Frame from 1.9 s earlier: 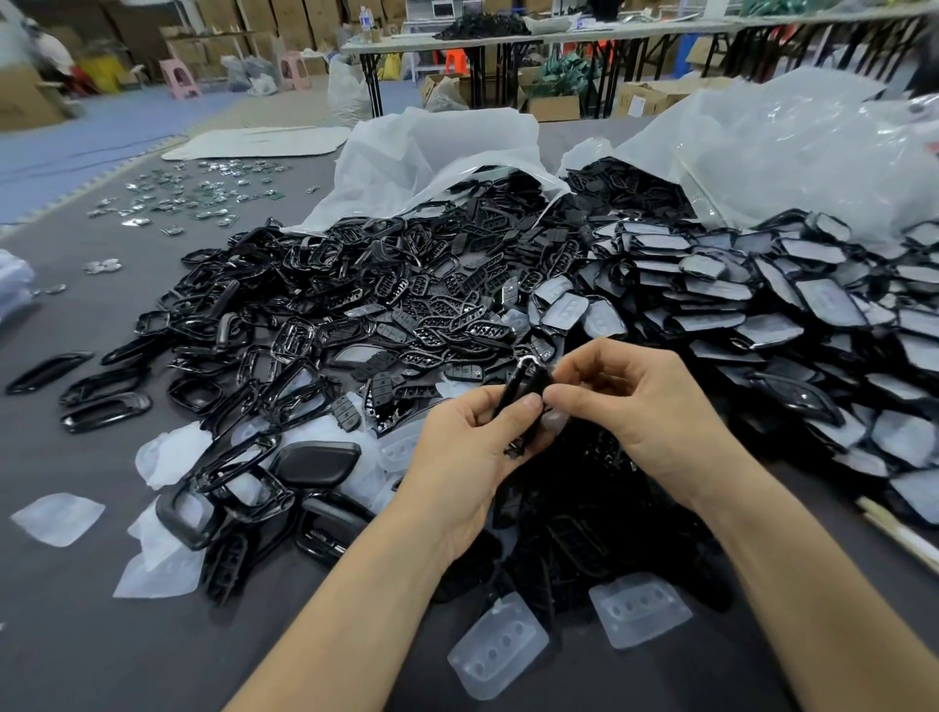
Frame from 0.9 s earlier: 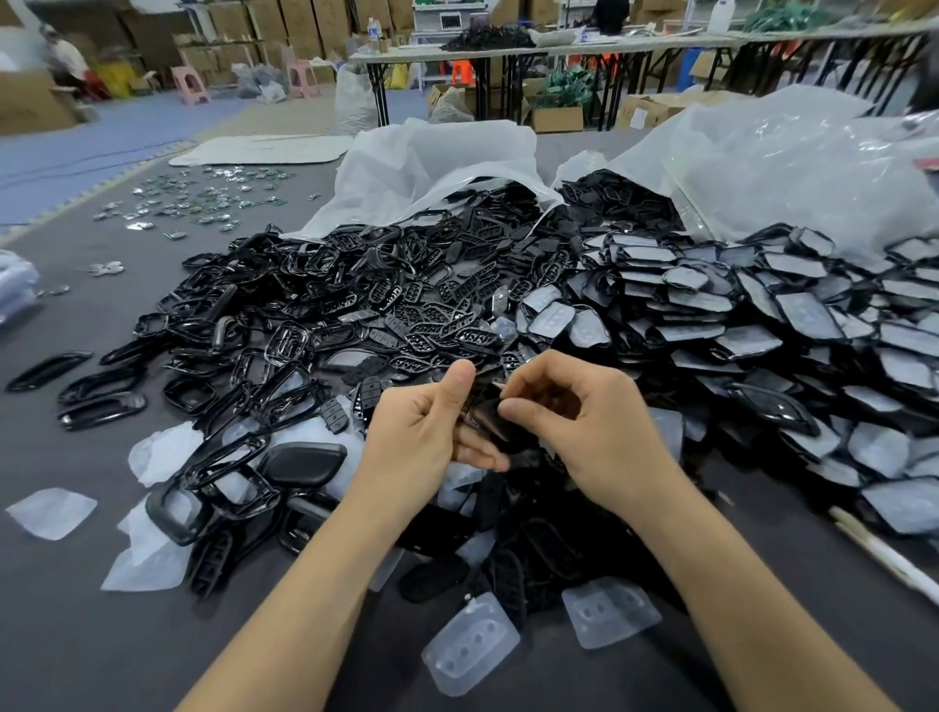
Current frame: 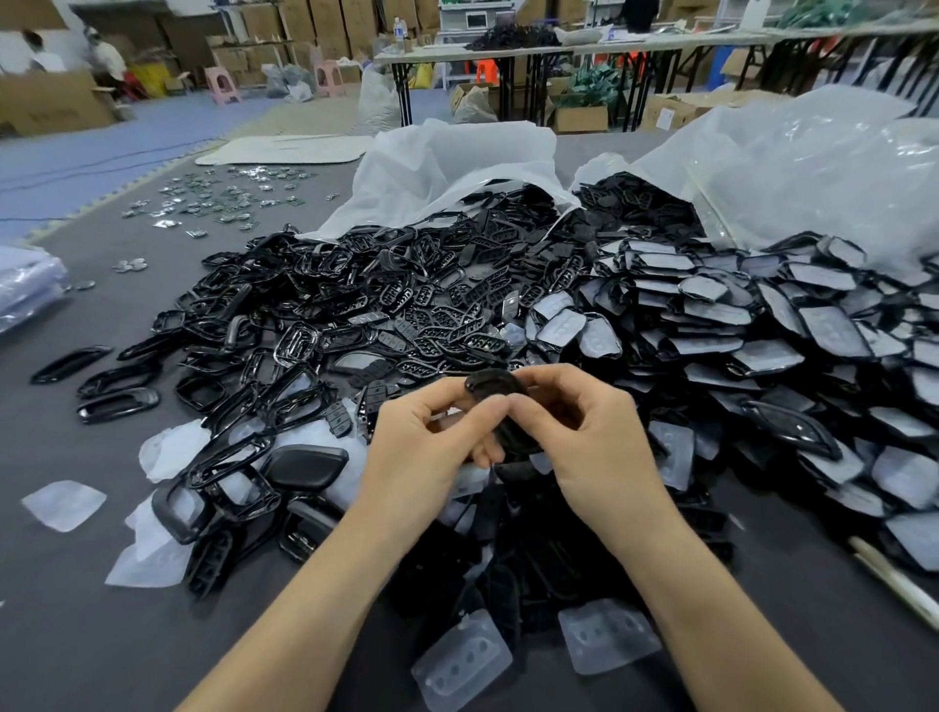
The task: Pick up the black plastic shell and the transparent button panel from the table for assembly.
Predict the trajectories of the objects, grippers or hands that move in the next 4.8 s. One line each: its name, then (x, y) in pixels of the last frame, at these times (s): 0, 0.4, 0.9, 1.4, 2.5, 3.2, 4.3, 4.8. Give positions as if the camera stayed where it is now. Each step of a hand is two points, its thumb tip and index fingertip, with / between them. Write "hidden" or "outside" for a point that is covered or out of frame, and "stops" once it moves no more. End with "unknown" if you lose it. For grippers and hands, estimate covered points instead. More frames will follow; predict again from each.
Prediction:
black plastic key fob shell: (502, 408) (494, 403) (501, 393) (510, 394) (526, 416) (513, 418) (502, 414) (522, 403)
transparent button panel: (541, 461) (524, 471) (517, 476) (522, 476) (550, 474) (535, 481) (553, 404) (551, 434)
left hand: (503, 394)/(510, 418) (482, 387)/(503, 377) (493, 404)/(508, 364) (503, 412)/(519, 359) (515, 406)/(525, 393) (500, 404)/(506, 406) (504, 419)/(502, 404) (516, 408)/(523, 403)
right hand: (500, 398)/(503, 386) (484, 409)/(490, 415) (494, 427)/(502, 431) (505, 425)/(500, 421) (520, 396)/(523, 421) (508, 415)/(509, 428) (573, 376)/(555, 364) (531, 407)/(526, 402)

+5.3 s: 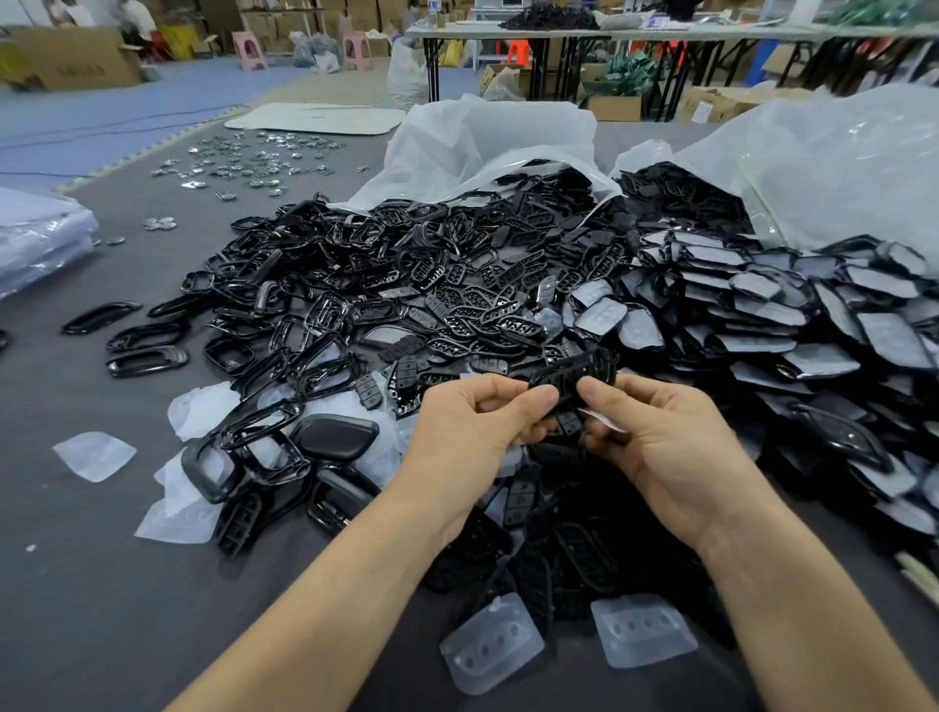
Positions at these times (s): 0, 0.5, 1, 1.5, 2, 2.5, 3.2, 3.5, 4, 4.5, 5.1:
black plastic key fob shell: (572, 382) (570, 378) (562, 395) (557, 415) (525, 406) (516, 395) (520, 391) (528, 392) (544, 398) stops
transparent button panel: (603, 421) (601, 418) (594, 432) (590, 439) (605, 410) (587, 384) (598, 369) (575, 377) (556, 395) (558, 396) (603, 367)
left hand: (555, 391)/(547, 398) (555, 398)/(546, 402) (548, 411)/(541, 405) (550, 403)/(589, 391) (518, 387)/(551, 390) (500, 372)/(532, 380) (506, 376)/(538, 376) (514, 382)/(543, 375) (531, 388)/(565, 372) (530, 401)/(575, 367) (533, 409)/(570, 361)
right hand: (572, 385)/(577, 393) (570, 379)/(578, 380) (563, 388)/(565, 389) (553, 394)/(550, 404) (586, 400)/(570, 382) (578, 395)/(594, 352) (602, 353)/(603, 343) (593, 366)/(569, 367) (560, 390)/(569, 371) (562, 389)/(574, 388) (613, 356)/(627, 355)

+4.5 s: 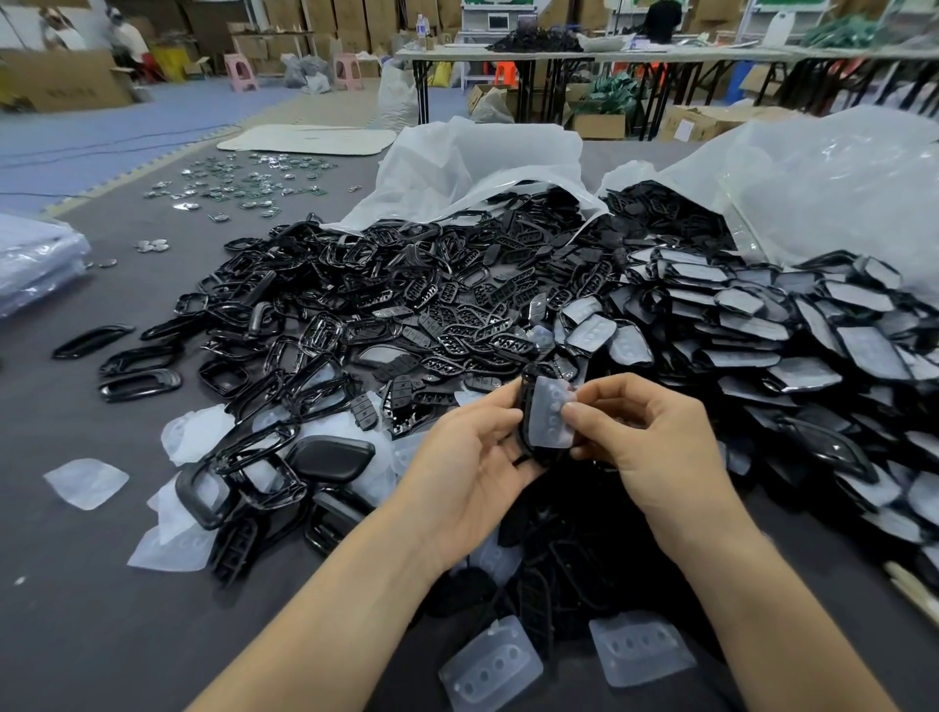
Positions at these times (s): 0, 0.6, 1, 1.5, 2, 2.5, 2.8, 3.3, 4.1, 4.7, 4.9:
transparent button panel: (552, 413) (594, 383) (595, 384) (592, 379) (654, 364) (608, 365) (552, 403) (551, 409) (568, 411) stops
left hand: (524, 419)/(567, 384) (527, 426)/(562, 379) (523, 427)/(561, 380) (526, 437)/(566, 378) (540, 450)/(531, 345) (549, 443)/(528, 334) (560, 428)/(534, 333) (536, 449)/(547, 343) (542, 461)/(564, 353) (549, 463)/(569, 359) (546, 462)/(569, 360)
right hand: (555, 406)/(566, 405) (604, 373)/(617, 372) (607, 376)/(618, 374) (604, 372)/(619, 373) (660, 366)/(675, 367) (616, 364)/(632, 365) (559, 393)/(568, 397) (554, 391)/(565, 398) (566, 382)/(573, 382) stops

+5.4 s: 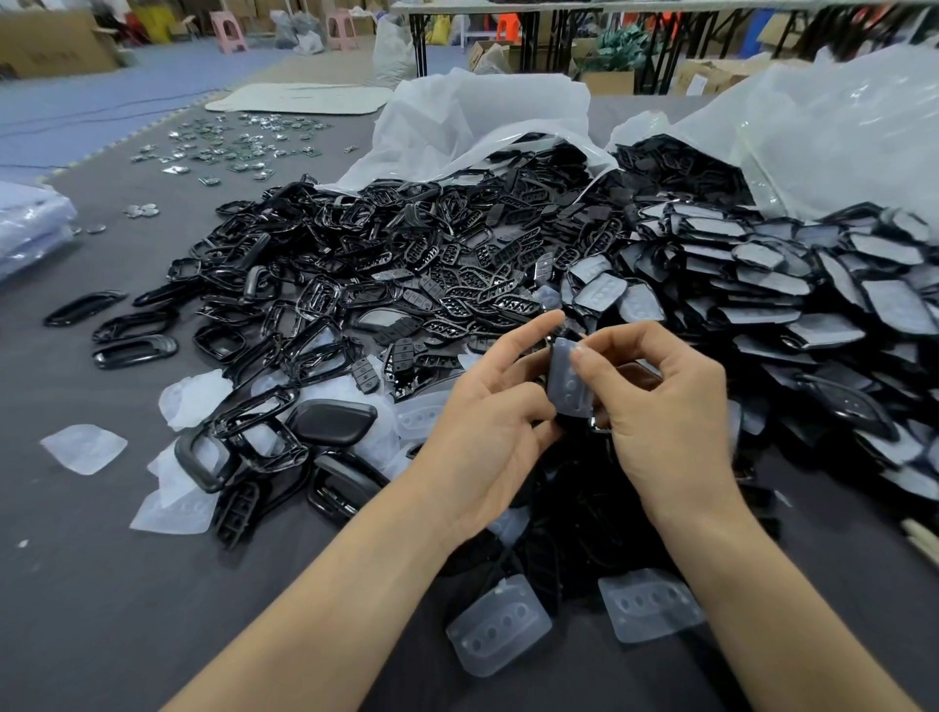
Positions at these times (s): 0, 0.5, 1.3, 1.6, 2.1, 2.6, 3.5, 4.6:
left hand: (554, 415)/(583, 323) (562, 390)/(580, 322) (555, 392)/(587, 329) (567, 387)/(584, 331) (570, 384)/(587, 362) (567, 384)/(597, 364) (556, 373)/(585, 366) (552, 363)/(581, 370)
right hand: (570, 343)/(576, 352) (565, 347)/(572, 352) (562, 361)/(574, 331) (580, 345)/(593, 327) (591, 336)/(578, 360) (587, 352)/(589, 366) (580, 350)/(575, 364) (590, 350)/(579, 364)

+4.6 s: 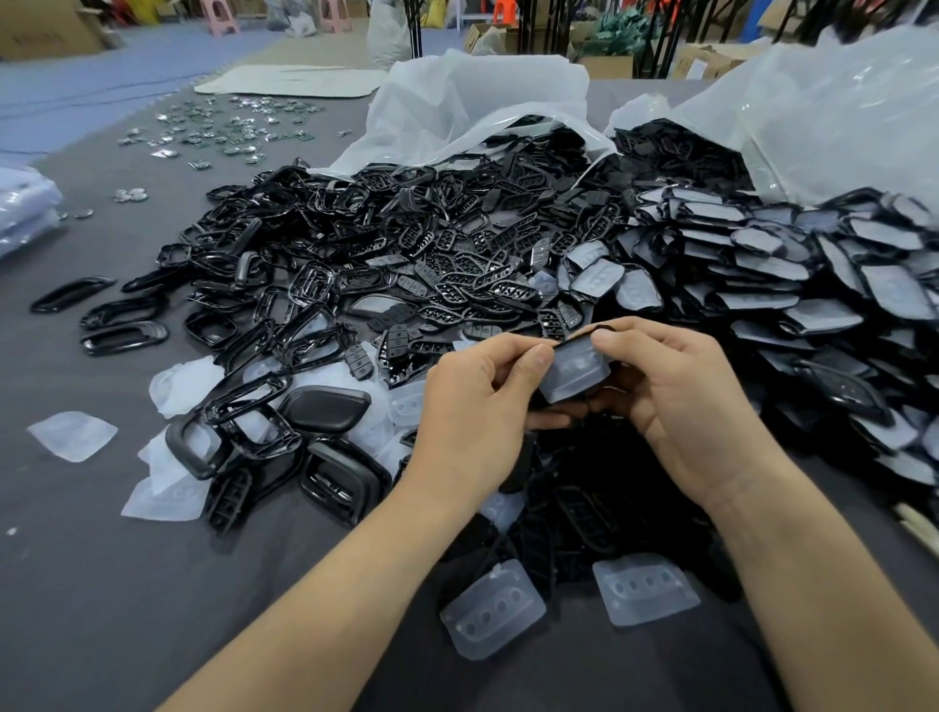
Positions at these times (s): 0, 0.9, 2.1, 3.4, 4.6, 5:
black plastic key fob shell: (574, 366) (577, 362) (569, 352) (564, 355) (567, 340) (555, 365)
left hand: (547, 349)/(576, 355) (568, 362)/(577, 342) (554, 364)/(571, 310) (536, 348)/(558, 353) (576, 355)/(573, 342) (557, 355)/(562, 318)
right hand: (586, 336)/(574, 349) (602, 315)/(578, 351) (578, 348)/(574, 316) (582, 341)/(569, 344) (613, 338)/(619, 313) (582, 347)/(589, 324)

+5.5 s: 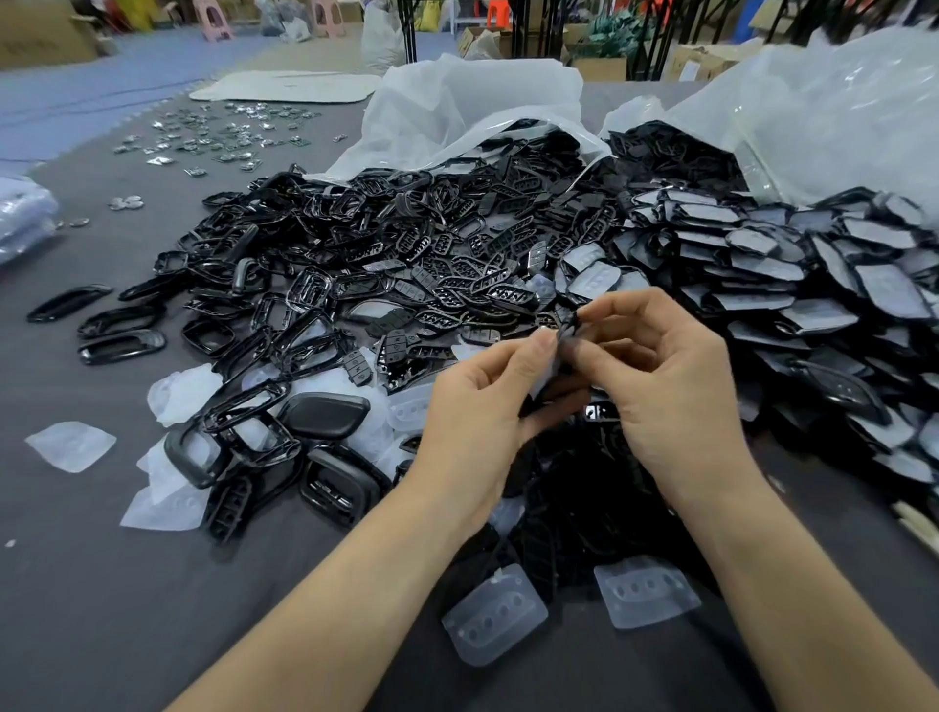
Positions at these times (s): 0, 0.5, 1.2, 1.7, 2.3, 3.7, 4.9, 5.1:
black plastic key fob shell: (550, 368) (546, 378) (550, 386) (556, 391) (549, 386) (549, 383) (562, 366) (562, 367)
transparent button panel: (546, 370) (545, 375) (547, 384) (552, 394) (549, 386) (552, 385) (562, 367) (562, 369)
left hand: (552, 335)/(583, 349) (532, 334)/(584, 357) (537, 342)/(581, 359) (548, 348)/(590, 373) (563, 382)/(584, 376) (544, 361)/(555, 368) (535, 344)/(572, 337) (530, 335)/(574, 338)
right hand: (561, 343)/(582, 316) (556, 343)/(562, 337) (551, 351)/(555, 344) (561, 365)/(580, 323) (574, 370)/(572, 367) (564, 348)/(567, 356) (586, 333)/(579, 345) (579, 334)/(579, 345)

